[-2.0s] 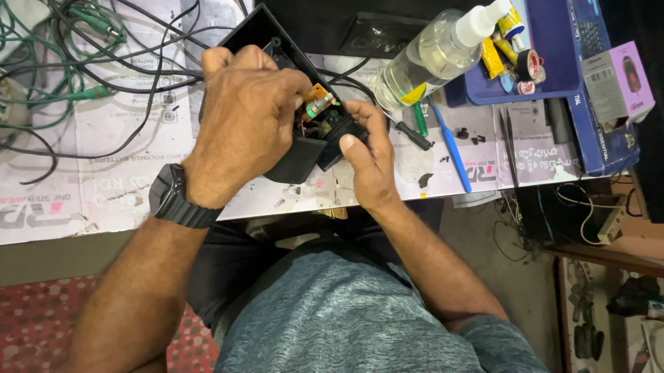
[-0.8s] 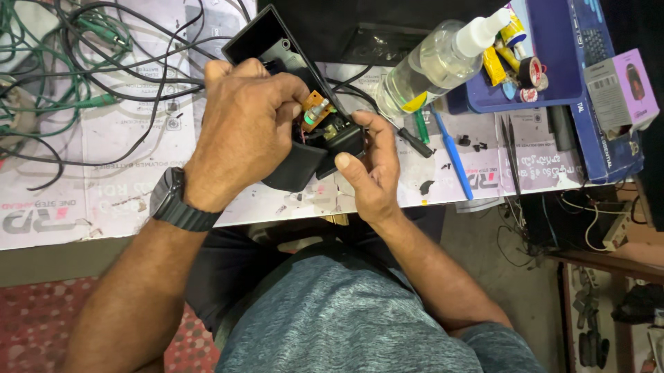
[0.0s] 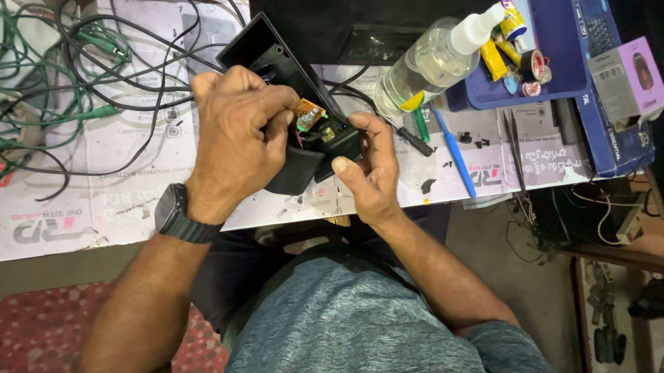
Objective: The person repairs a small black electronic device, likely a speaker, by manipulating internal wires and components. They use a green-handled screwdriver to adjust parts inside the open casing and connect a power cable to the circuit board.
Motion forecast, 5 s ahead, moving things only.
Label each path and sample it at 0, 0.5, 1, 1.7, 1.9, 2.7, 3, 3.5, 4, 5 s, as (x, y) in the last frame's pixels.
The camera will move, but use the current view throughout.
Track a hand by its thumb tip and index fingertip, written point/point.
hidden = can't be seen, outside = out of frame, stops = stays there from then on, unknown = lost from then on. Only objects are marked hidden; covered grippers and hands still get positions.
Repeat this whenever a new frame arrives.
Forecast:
left hand: (288, 110)/(296, 107) (287, 106)/(296, 110) (290, 103)/(299, 109) (295, 109)/(303, 110) (287, 109)/(299, 110) (292, 109)/(305, 108) (290, 109)/(301, 107) (323, 115)/(303, 107) (311, 111)/(300, 102) (320, 112)/(298, 100)
right hand: (335, 158)/(352, 111) (333, 163)/(353, 115) (329, 165)/(351, 115) (326, 165)/(349, 116) (331, 159)/(350, 112) (342, 146)/(345, 109) (344, 144)/(343, 110) (340, 147)/(341, 110) (339, 143)/(340, 108) (336, 144)/(336, 107)

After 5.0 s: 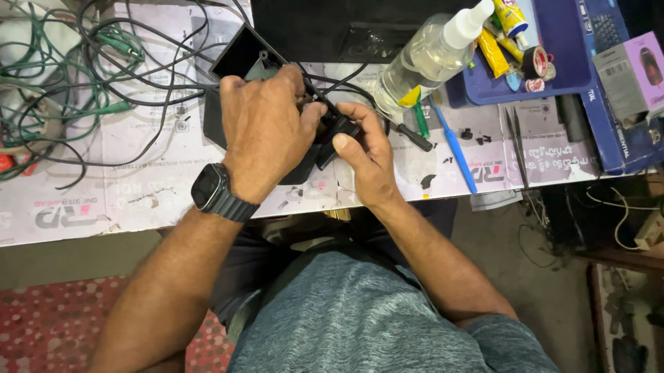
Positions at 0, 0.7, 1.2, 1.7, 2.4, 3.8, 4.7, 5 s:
black speaker casing: (285, 97) (288, 97) (288, 96) (295, 101) (285, 125) (299, 125) (323, 124) (324, 125)
small orange circuit board with green potentiometer: hidden hidden hidden (313, 113) (303, 125) (322, 122) (345, 119) (349, 117)
black speaker front panel: (293, 168) (293, 168) (293, 168) (293, 168) (274, 178) (252, 177) stops
left hand: (322, 106)/(301, 96) (320, 106)/(299, 106) (318, 104)/(302, 104) (303, 87)/(300, 51) (286, 107)/(285, 97) (282, 101)/(295, 86) (328, 105)/(321, 89) (329, 102)/(321, 82)
right hand: (337, 136)/(338, 102) (339, 137)/(340, 103) (338, 135)/(339, 99) (350, 131)/(343, 99) (318, 162)/(326, 153) (306, 139)/(331, 122) (330, 138)/(350, 110) (329, 135)/(352, 115)

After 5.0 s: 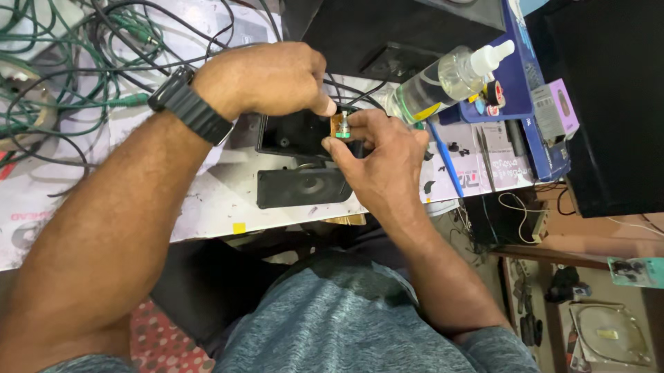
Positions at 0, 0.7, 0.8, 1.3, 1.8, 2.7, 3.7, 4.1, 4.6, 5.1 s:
black speaker casing: (316, 133) (320, 135) (319, 137) (317, 140) (315, 141) (310, 146) (301, 147) (298, 145) (290, 143) (290, 140)
small orange circuit board with green potentiometer: (340, 126) (341, 126) (339, 127) (340, 128) (338, 127) (332, 131) (321, 133) (313, 140) (305, 140) (301, 144)
left hand: (323, 110)/(308, 90) (327, 110)/(310, 95) (329, 110)/(309, 99) (328, 112)/(311, 99) (326, 112)/(308, 104) (322, 120)/(306, 108) (303, 130)/(274, 111) (297, 131)/(276, 114) (290, 128)/(287, 111) (287, 128)/(285, 114)
right hand: (326, 143)/(349, 125) (328, 145)/(345, 130) (328, 146)/(347, 128) (327, 147)/(346, 125) (326, 148)/(344, 127) (321, 151)/(337, 131) (310, 149)/(346, 120) (353, 136)/(366, 119) (337, 126)/(334, 113) (343, 150)/(345, 106)

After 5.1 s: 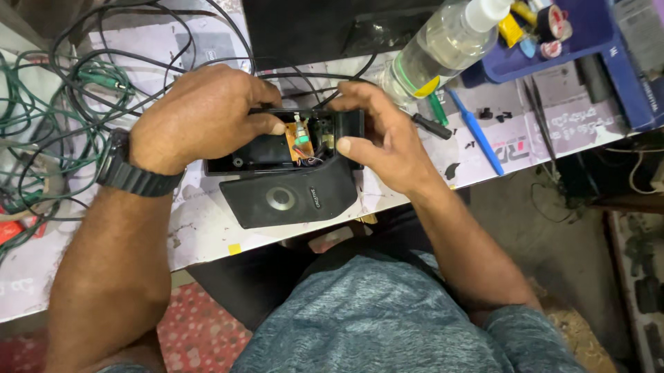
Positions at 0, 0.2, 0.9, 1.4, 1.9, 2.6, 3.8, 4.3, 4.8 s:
black speaker casing: (282, 141) (281, 142) (285, 148) (287, 148) (288, 152) (281, 153) (279, 158) stops
small orange circuit board with green potentiometer: (299, 141) (299, 142) (302, 144) (304, 144) (303, 147) (298, 147) (300, 154) stops
black speaker front panel: (284, 198) (285, 197) (283, 207) (283, 207) (283, 207) (283, 207) (283, 207) (283, 207) (274, 215)
left hand: (276, 128)/(276, 110) (277, 128)/(277, 111) (282, 133)/(282, 116) (283, 131)/(285, 112) (283, 135)/(279, 118) (277, 136)/(273, 120) (287, 145)/(275, 130) (287, 147)/(276, 131) (287, 148)/(284, 129)
right hand: (341, 144)/(341, 88) (346, 147)/(343, 112) (353, 139)/(346, 118) (338, 150)/(324, 139) (341, 141)/(340, 122) (301, 149)/(312, 143) (304, 157)/(312, 153) (333, 151)/(333, 132) (334, 142)/(313, 122)

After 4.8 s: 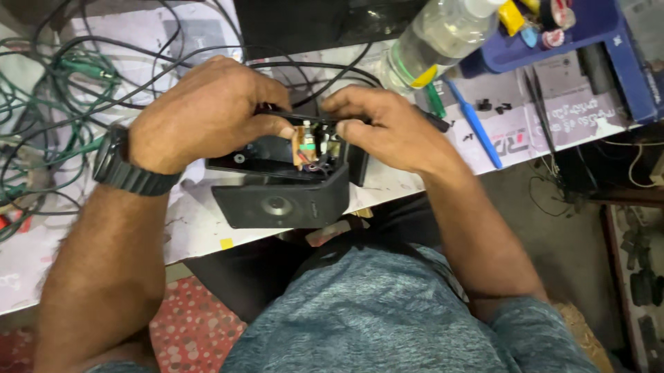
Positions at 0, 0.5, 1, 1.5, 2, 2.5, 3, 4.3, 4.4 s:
black speaker casing: (285, 145) (285, 141) (276, 140) (275, 139) (276, 141) (273, 143) (267, 139) stops
small orange circuit board with green potentiometer: (305, 145) (307, 146) (295, 148) (293, 142) stops
black speaker front panel: (278, 204) (304, 205) (294, 206) (288, 202) (273, 197) (302, 201) (308, 201) stops
left hand: (292, 134)/(289, 113) (307, 150)/(283, 140) (282, 146)/(277, 137) (261, 154)/(259, 151) (236, 158)/(229, 152) (282, 162)/(265, 147) (280, 155)/(275, 147) (278, 156)/(277, 157) (278, 157)/(275, 155)
right hand: (341, 128)/(320, 106) (346, 118)/(334, 114) (345, 122)/(331, 120) (348, 126)/(331, 119) (351, 127)/(333, 117) (351, 128)/(333, 118) (340, 121)/(320, 106) (342, 119)/(329, 97) (344, 123)/(331, 101)

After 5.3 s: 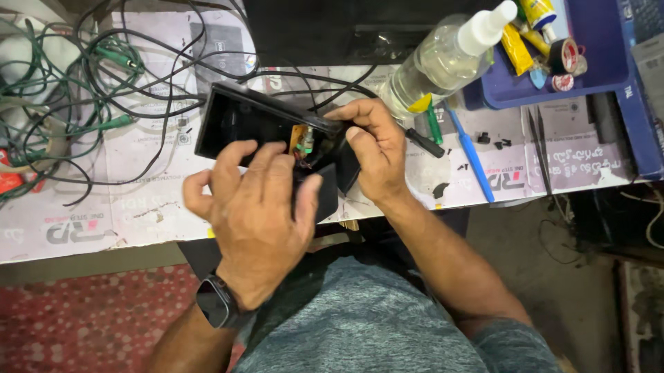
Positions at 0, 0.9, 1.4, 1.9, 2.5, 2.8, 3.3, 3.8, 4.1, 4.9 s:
black speaker casing: (276, 133) (297, 136) (303, 150) (300, 160) (292, 160) (294, 159) (285, 138) (271, 121) (279, 112) (283, 110)
small orange circuit board with green potentiometer: (302, 140) (321, 146) (328, 152) (332, 162) (329, 162) (329, 163) (301, 144) (300, 133) (306, 126) (307, 126)
black speaker front panel: (320, 193) (263, 199) (272, 201) (274, 207) (270, 207) (271, 207) (243, 192) (304, 196) (315, 195) (314, 186)
left hand: (316, 176)/(290, 156) (335, 218)/(327, 190) (337, 230)/(335, 197) (343, 237)/(339, 204) (343, 234)/(339, 204) (341, 235)/(339, 204) (321, 217)/(308, 173) (275, 144)/(276, 146) (319, 144)/(293, 129) (294, 125)/(299, 118)
right hand: (352, 129)/(338, 110) (366, 131)/(359, 111) (364, 131)/(359, 110) (367, 139)/(359, 116) (362, 136)/(356, 114) (363, 139)/(354, 117) (356, 135)/(353, 112) (349, 120)/(338, 99) (345, 113)/(335, 94) (349, 110)/(337, 94)

